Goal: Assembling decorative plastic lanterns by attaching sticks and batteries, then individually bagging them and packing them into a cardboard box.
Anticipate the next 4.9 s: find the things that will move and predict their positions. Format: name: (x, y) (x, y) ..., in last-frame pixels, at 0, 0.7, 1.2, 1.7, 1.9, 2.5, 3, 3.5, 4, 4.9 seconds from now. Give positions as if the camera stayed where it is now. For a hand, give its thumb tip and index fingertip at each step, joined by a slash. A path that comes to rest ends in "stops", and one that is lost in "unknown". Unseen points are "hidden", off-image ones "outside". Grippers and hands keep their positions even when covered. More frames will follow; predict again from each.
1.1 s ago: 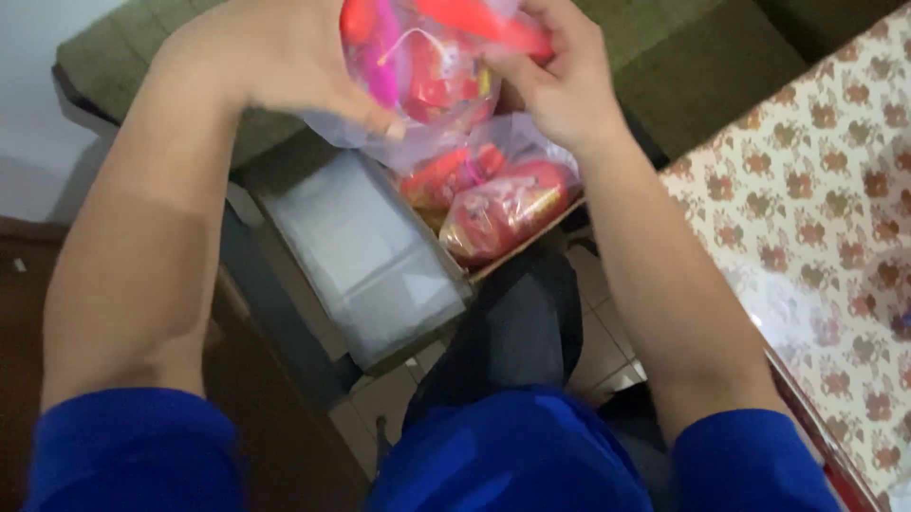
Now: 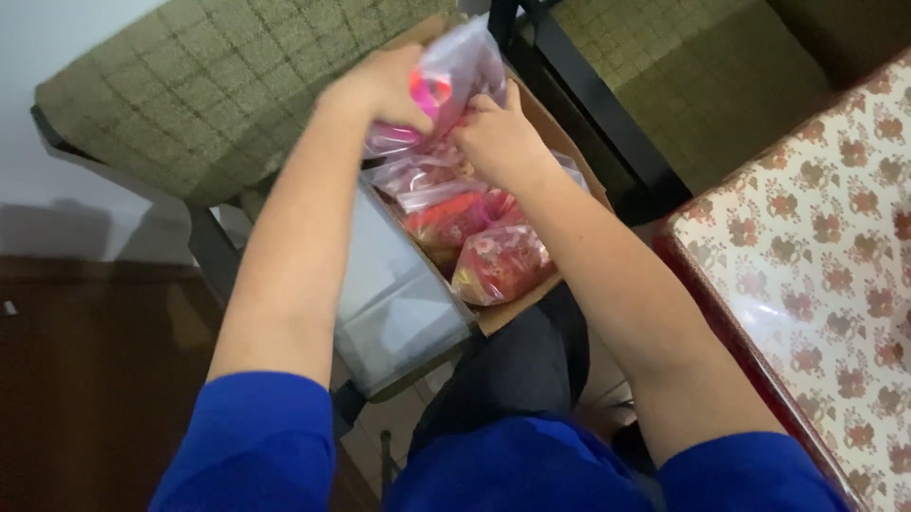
clear bag with red and pink lantern and orange stick: (441, 92) (458, 126) (438, 122) (414, 126) stops
left hand: (424, 134)/(425, 83) (496, 136)/(448, 55) (493, 177)/(457, 95) (575, 286)/(600, 230) (750, 381)/(787, 354) outside unknown
right hand: (482, 156)/(459, 146) (506, 283)/(509, 218) (475, 285)/(499, 225) (697, 478)/(688, 450) outside outside outside outside outside outside

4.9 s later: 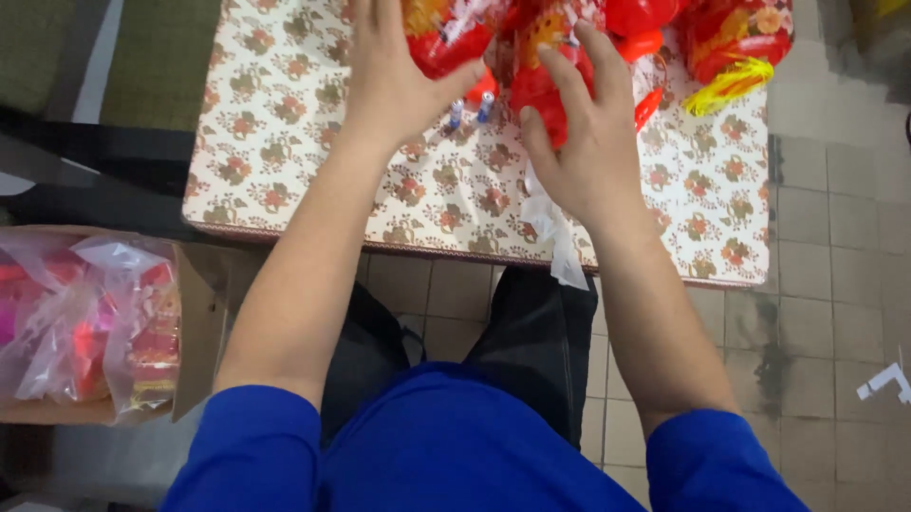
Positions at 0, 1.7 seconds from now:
red plastic lantern: (448, 31) (164, 55)
left hand: (481, 62)/outside (223, 38)/outside
right hand: (531, 104)/(544, 50) (397, 119)/(379, 82)

